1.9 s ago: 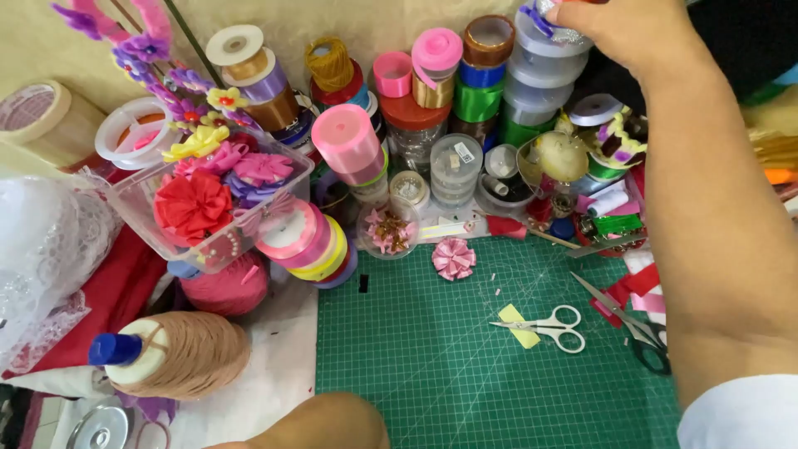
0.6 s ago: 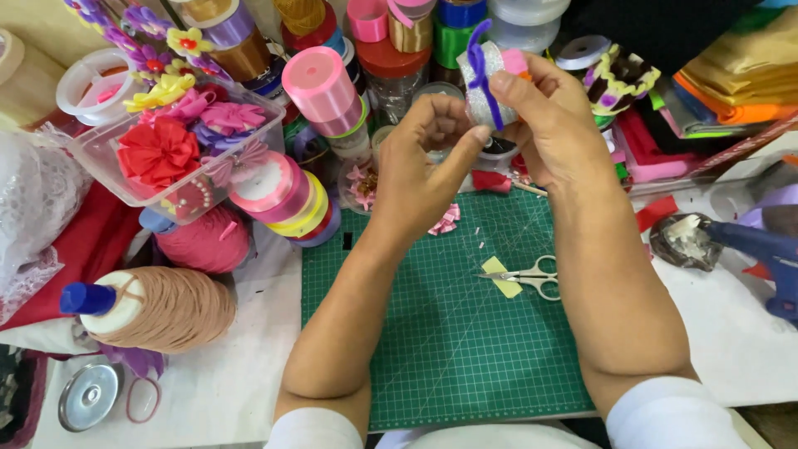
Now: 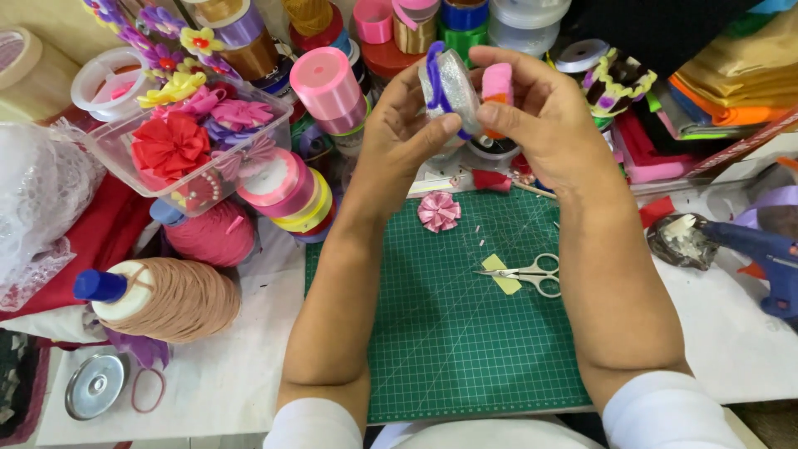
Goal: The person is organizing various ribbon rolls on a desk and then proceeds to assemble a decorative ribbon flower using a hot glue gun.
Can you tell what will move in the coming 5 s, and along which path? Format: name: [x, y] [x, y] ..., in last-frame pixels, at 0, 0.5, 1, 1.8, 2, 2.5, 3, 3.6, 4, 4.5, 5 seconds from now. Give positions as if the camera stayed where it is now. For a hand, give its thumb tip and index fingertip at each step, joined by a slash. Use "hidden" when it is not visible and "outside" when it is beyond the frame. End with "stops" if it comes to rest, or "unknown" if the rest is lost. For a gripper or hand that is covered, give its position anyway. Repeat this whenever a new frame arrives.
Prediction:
silver glitter ribbon roll: [451, 91] [421, 84] [410, 78] [449, 125] [456, 152] [435, 125] [463, 143] [362, 70] [379, 81] [337, 66] [305, 71]
purple pipe cleaner: [436, 81] [394, 79] [415, 66] [482, 115] [490, 147] [473, 109] [483, 94] [514, 5] [528, 14] [587, 30] [563, 26]
small pink and orange bundle: [496, 97] outside hidden hidden hidden hidden hidden hidden hidden hidden hidden
left hand: [457, 122]/[444, 62] [391, 91]/[422, 65] [433, 106]/[388, 45] [475, 162]/[461, 81] [465, 190]/[477, 113] [461, 154]/[434, 86] [468, 180]/[461, 81] [374, 86]/[335, 36] [380, 97]/[365, 46] [332, 85]/[314, 35] [291, 90]/[280, 36]
right hand: [477, 112]/[473, 54] outside unknown

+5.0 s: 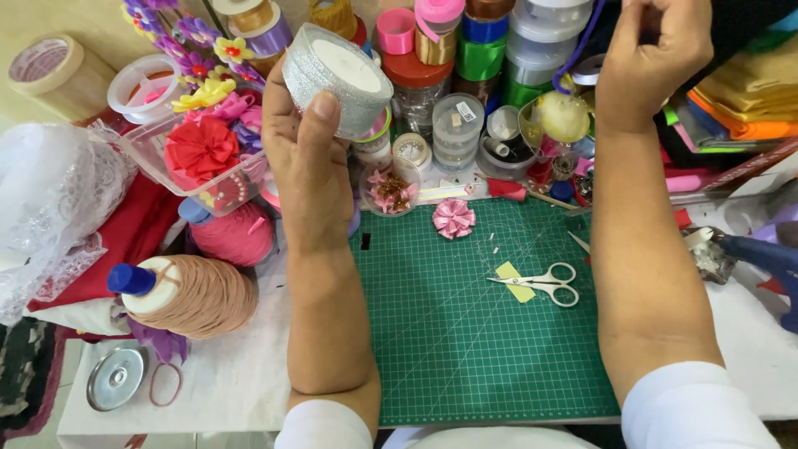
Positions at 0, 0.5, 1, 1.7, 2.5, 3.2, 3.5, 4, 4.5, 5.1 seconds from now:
silver glitter ribbon roll: [338, 81] [354, 75] [398, 80] [492, 113] [479, 252] [481, 239] stops
purple pipe cleaner: [583, 40] [580, 29] [575, 60] [481, 143] stops
wide pink satin ribbon roll: [346, 88] [346, 88] [346, 88] [346, 88] [346, 88] [346, 88] [346, 88] [354, 83] [367, 86] [363, 78]
left hand: [326, 99]/[315, 47] [343, 91]/[326, 42] [392, 87]/[378, 50] [475, 108]/[475, 98] [431, 208]/[443, 199] [447, 164]/[450, 146] [384, 99]/[345, 54] [382, 105]/[353, 71] [382, 106]/[372, 86] [371, 104]/[365, 78]
right hand: outside/[635, 18] [590, 71]/[587, 75] [560, 81]/[561, 74] [492, 123]/[511, 90] [478, 253]/[468, 227] [464, 205]/[461, 210] [458, 221]/[458, 230] [457, 226]/[452, 233] [460, 221]/[452, 226] [463, 219]/[450, 222]

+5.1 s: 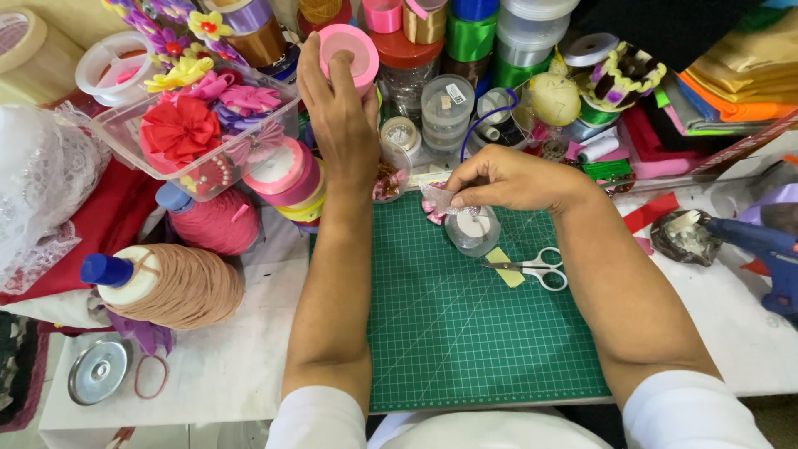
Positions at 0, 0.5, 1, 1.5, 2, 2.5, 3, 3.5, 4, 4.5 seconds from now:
wide pink satin ribbon roll: [347, 57] [346, 49] [512, 90] [512, 90] [543, 92] [458, 142] [416, 157] [418, 150] hidden hidden
left hand: [357, 87]/[350, 60] [366, 75]/[349, 55] [436, 106]/[428, 80] [474, 127]/[476, 95] [511, 110]/[509, 65] [427, 118]/[437, 113] [422, 120]/[439, 117] [466, 152]/[462, 132] [446, 153]/[468, 131] [417, 161]/[474, 142]
right hand: [452, 206]/[440, 210] [457, 195]/[443, 196] [464, 140]/[456, 139] [518, 157]/[510, 160] [549, 164]/[535, 171] [485, 167]/[478, 162] [459, 157]/[474, 130] [464, 158]/[495, 133] [500, 159]/[508, 122] [495, 175]/[499, 138]

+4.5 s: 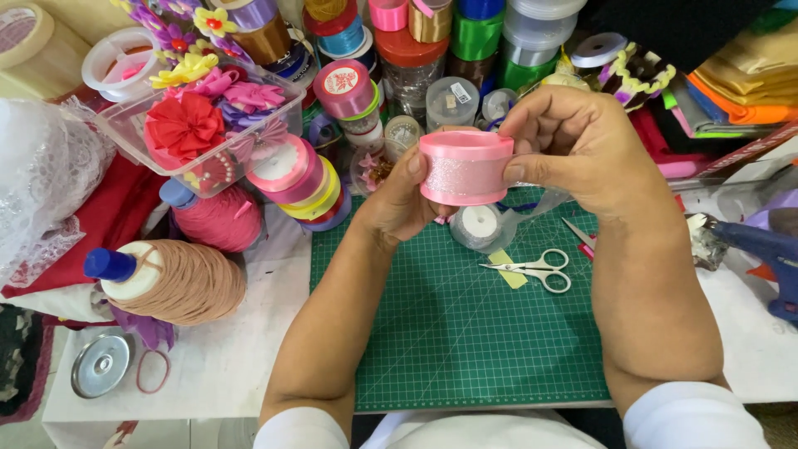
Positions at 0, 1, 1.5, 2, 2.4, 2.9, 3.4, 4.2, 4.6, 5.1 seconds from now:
silver glitter ribbon roll: [478, 224] [479, 223] [479, 224] [478, 224] [476, 221] [476, 207] [479, 230] stops
wide pink satin ribbon roll: hidden hidden hidden hidden [441, 121] [421, 131] hidden hidden hidden hidden
left hand: [422, 160]/[480, 141] [437, 143]/[466, 132] [428, 123]/[440, 107] [497, 166]/[425, 104] [455, 136]/[426, 108] [400, 104]/[445, 116] [436, 122]/[439, 120] [406, 115]/[446, 121] [395, 113]/[438, 110] [394, 115]/[447, 133]
right hand: [500, 175]/[505, 137] [517, 173]/[514, 150] [500, 121]/[507, 127] [461, 123]/[476, 125] [459, 135]/[471, 115] [453, 147]/[461, 124] [442, 152]/[450, 126] [464, 140]/[469, 101] [461, 151]/[472, 116] [460, 141]/[472, 130]

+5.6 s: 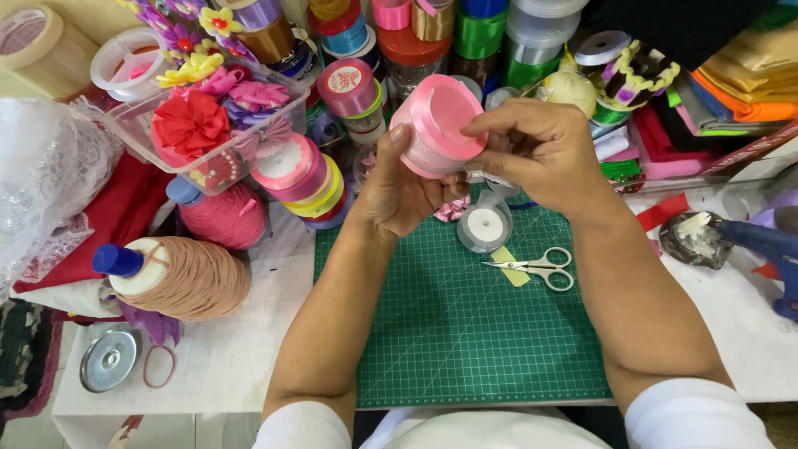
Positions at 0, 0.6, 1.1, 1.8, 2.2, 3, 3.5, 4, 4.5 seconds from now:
wide pink satin ribbon roll: [439, 126] [454, 133] [455, 130] [458, 142] [456, 136] [412, 107] [402, 100] [444, 118] [464, 119]
left hand: [396, 119]/[459, 134] [399, 114]/[478, 147] [469, 145]/[433, 86] [438, 134]/[428, 88] [451, 154]/[443, 101] [439, 138]/[364, 63] [389, 105]/[388, 89] [422, 119]/[433, 108] [447, 131]/[442, 108]
right hand: [457, 159]/[466, 131] [471, 160]/[480, 138] [485, 145]/[485, 136] [478, 152]/[481, 136] [481, 147]/[485, 132] [524, 143]/[530, 131] [508, 314]/[497, 307] [469, 136]/[481, 76] [471, 140]/[471, 105]

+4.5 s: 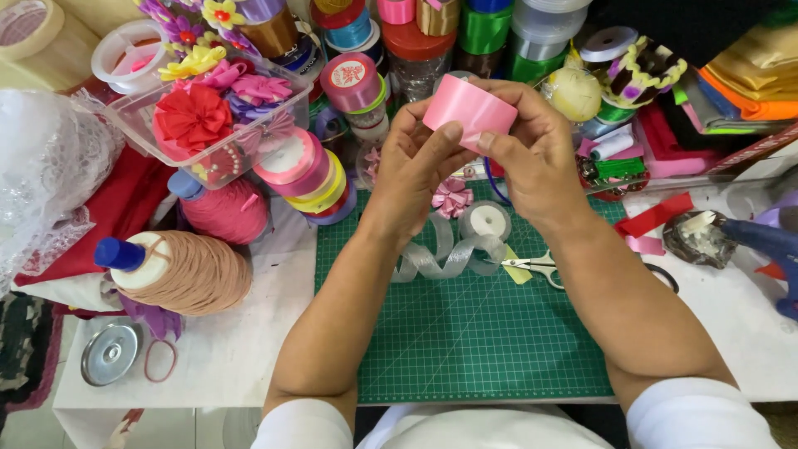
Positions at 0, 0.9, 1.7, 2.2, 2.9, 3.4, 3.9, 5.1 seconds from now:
wide pink satin ribbon roll: [470, 114] [436, 135] [443, 139] [424, 118] [439, 131] [435, 127] [407, 117] [424, 121]
small white scissors: [536, 264] [536, 264] [536, 264] [536, 264] [560, 274] [562, 196] [518, 193] [509, 176]
left hand: [453, 125]/[447, 103] [459, 169]/[430, 102] [466, 169]/[440, 99] [425, 126]/[427, 93] [429, 137]/[453, 90] [434, 146]/[429, 74] [418, 151]/[397, 59] [436, 152]/[408, 58]
right hand: [477, 135]/[477, 100] [448, 136]/[454, 122] [475, 115]/[464, 117] [706, 57]/[686, 42] [589, 282]/[582, 265] [555, 231]/[596, 189] [537, 229]/[566, 197] [528, 214]/[563, 196]

